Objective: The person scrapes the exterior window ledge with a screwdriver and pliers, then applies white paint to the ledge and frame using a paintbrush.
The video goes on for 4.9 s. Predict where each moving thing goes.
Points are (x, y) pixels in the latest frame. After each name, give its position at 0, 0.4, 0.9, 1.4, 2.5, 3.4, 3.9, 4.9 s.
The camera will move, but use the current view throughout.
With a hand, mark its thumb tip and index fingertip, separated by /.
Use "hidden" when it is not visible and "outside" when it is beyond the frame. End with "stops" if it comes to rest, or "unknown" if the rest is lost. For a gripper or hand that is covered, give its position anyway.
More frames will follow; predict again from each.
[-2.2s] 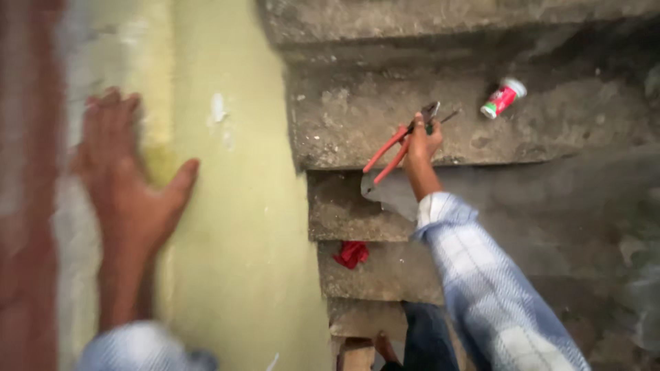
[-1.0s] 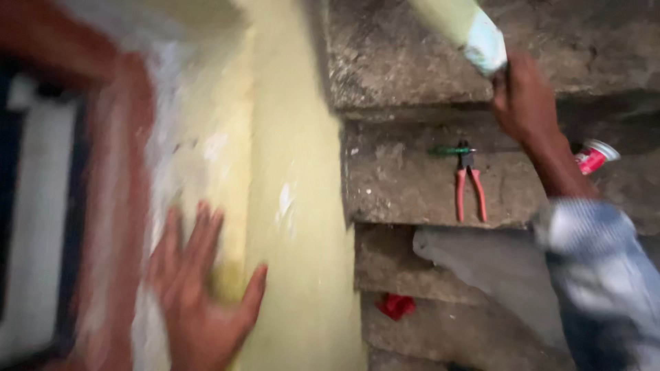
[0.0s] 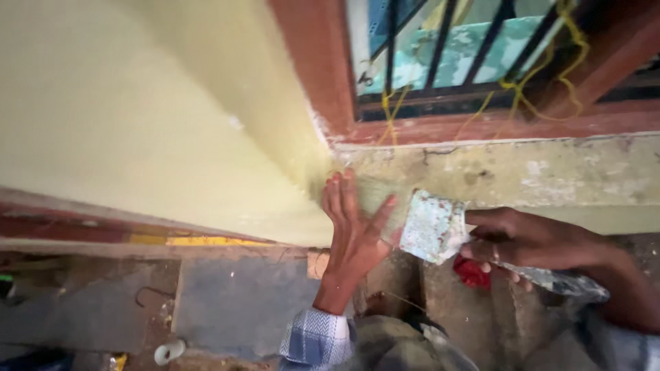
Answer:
wide paintbrush: (454, 233) (325, 217) (278, 197) (295, 178) (294, 159) (290, 188) (295, 177) (252, 160)
left hand: (405, 221)/(392, 192) (303, 245)/(270, 200) (215, 232)/(196, 205) (149, 231)/(105, 232) (135, 188)/(81, 195) (147, 197)/(94, 203) (139, 196)/(90, 203) (149, 193)/(93, 206)
right hand: (469, 247)/(453, 241) (354, 239)/(313, 212) (250, 206)/(238, 171) (275, 199)/(260, 173) (267, 161)/(275, 144) (263, 196)/(251, 159) (277, 194)/(263, 161) (261, 180)/(251, 166)

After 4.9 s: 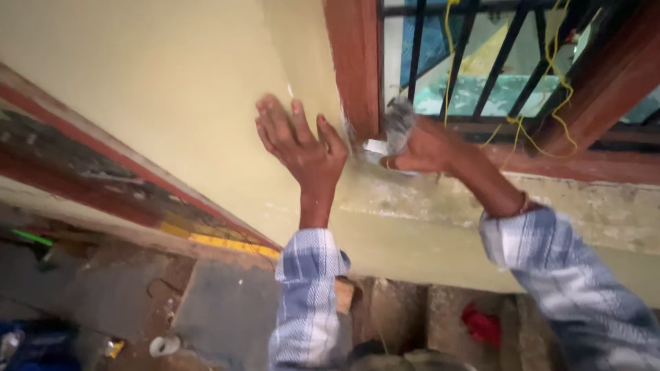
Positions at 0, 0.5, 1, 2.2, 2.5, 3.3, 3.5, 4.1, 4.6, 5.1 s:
wide paintbrush: (387, 142) (374, 147) (378, 152) (423, 163) (450, 191) (449, 221) (445, 216) (413, 200) (432, 200) (499, 214)
left hand: (316, 115)/(291, 99) (316, 115)/(290, 101) (319, 116)/(296, 102) (313, 115)/(291, 101) (315, 119)/(296, 107) (362, 224)/(364, 195) (356, 226)/(361, 194) (359, 224)/(359, 199) (360, 221)/(362, 193) (399, 290)/(403, 273)
right hand: (386, 163)/(383, 146) (382, 162)/(382, 139) (388, 166)/(377, 148) (403, 165)/(416, 141) (424, 184)/(447, 167) (436, 208)/(449, 195) (428, 200)/(438, 193) (404, 205)/(413, 187) (411, 196)/(430, 187) (486, 208)/(498, 202)

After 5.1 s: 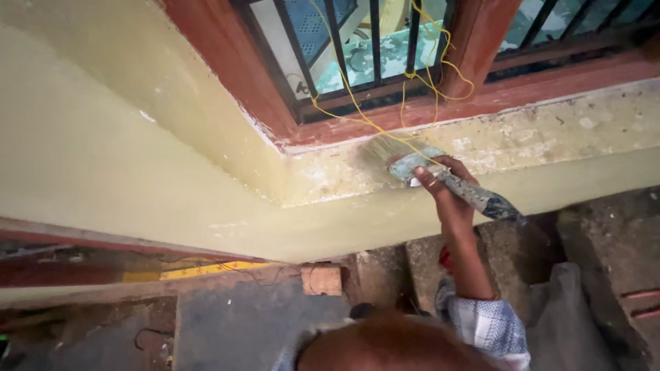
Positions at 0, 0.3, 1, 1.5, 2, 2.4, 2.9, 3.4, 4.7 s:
wide paintbrush: (433, 172) (441, 175) (504, 169) (625, 176) (483, 194) (440, 221) (463, 232) (524, 175) (407, 183)
thin yellow wire: (410, 80) (410, 80) (410, 80) (410, 80) (410, 80) (410, 80) (410, 85) (429, 84) (417, 83)
left hand: (339, 289)/(336, 272) (211, 355)/(211, 358) (150, 332)/(150, 326) (362, 269)/(366, 265) (430, 247)/(445, 234) (383, 153)/(409, 130) (368, 153)/(370, 156) (435, 125)/(446, 93) (412, 84)/(410, 81)
right hand: (419, 171)/(430, 161) (425, 174)/(435, 165) (501, 161)/(538, 139) (626, 174)/outside (494, 189)/(515, 157) (440, 212)/(458, 186) (467, 225)/(481, 205) (509, 172)/(557, 158) (415, 174)/(423, 159)

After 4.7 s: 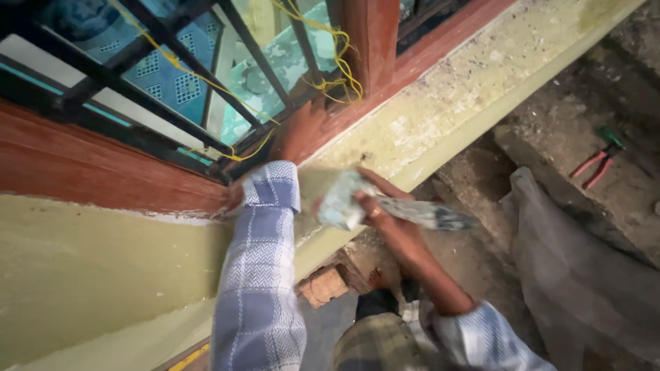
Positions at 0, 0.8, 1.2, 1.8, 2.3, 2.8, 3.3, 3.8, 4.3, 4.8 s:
wide paintbrush: (363, 204) (479, 165) (401, 215) (455, 147) (518, 83) (558, 45) (572, 48) outside (588, 31) (624, 48)
thin yellow wire: (325, 88) (331, 88) (325, 89) (330, 83) (339, 46) (310, 79) (299, 100) (305, 93) (305, 91) (307, 84)
left hand: (320, 95)/(317, 90) (324, 101)/(323, 100) (322, 95)/(320, 91) (327, 93)/(325, 91) (326, 75)/(319, 72) (313, 105)/(304, 109) (309, 125)/(301, 137) (313, 120)/(306, 135) (311, 124)/(302, 134) (306, 116)/(300, 130)
right hand: (367, 195)/(367, 170) (474, 160)/(473, 142) (407, 217)/(406, 190) (469, 143)/(470, 131) (530, 74)/(521, 74) (569, 34)/(559, 15) (586, 33)/(571, 37) outside (596, 21)/(580, 24) (631, 64)/(634, 31)

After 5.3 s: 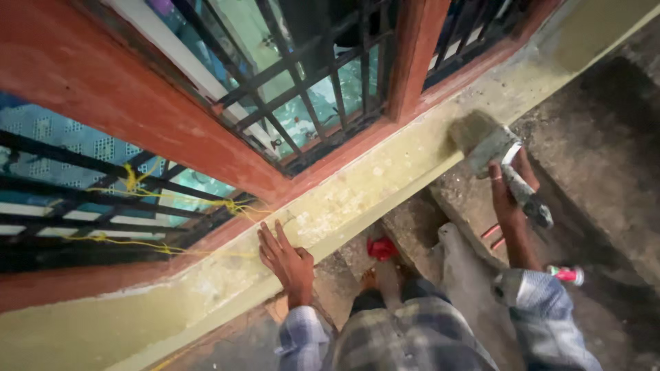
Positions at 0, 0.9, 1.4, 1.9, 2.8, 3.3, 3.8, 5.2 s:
wide paintbrush: (500, 160) (455, 156) (544, 111) (548, 96) (554, 67) (550, 51) (545, 55) (538, 71)
left hand: (295, 247)/(276, 220) (377, 228)/(357, 192) (393, 227)/(383, 177) (400, 232)/(379, 181) (399, 232)/(377, 180) (400, 227)/(377, 177) (401, 227)/(377, 180) (395, 227)/(374, 178)
right hand: (491, 164)/(499, 152) (463, 151)/(472, 128) (545, 111)/(555, 97) (540, 91)/(548, 79) (557, 65)/(554, 56) (550, 48)/(547, 40) (545, 49)/(544, 41) (528, 63)/(527, 59)

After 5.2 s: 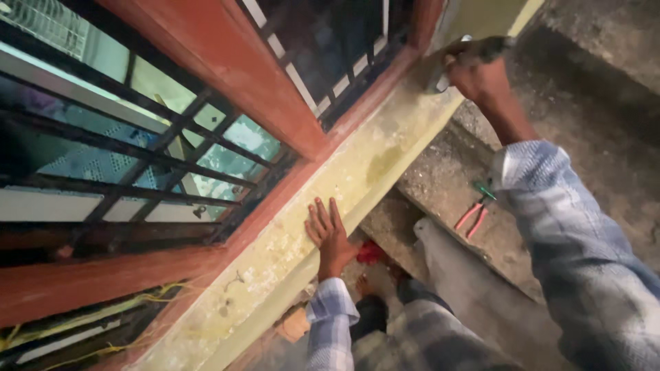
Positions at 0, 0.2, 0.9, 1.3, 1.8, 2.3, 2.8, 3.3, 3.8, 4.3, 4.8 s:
wide paintbrush: (459, 60) (461, 57) (465, 120) (460, 94) (415, 93) (415, 82) (413, 108) (304, 234) (417, 108) (286, 256) (276, 246)
left hand: (361, 243)/(328, 199) (360, 230)/(329, 191) (380, 186)/(366, 142) (350, 215)/(328, 184) (334, 233)/(307, 207) (337, 235)/(311, 208) (328, 259)/(305, 234) (323, 271)/(309, 262) (302, 306)/(277, 281) (291, 319)/(265, 303) (242, 359)/(203, 360)
right hand: (447, 53)/(446, 49) (450, 59)/(447, 60) (460, 126)/(457, 106) (466, 114)/(466, 78) (425, 105)/(416, 94) (410, 93)/(415, 75) (420, 106)/(411, 107) (308, 231)/(304, 222) (421, 101)/(419, 92) (313, 228)/(305, 230) (291, 261)/(276, 266)

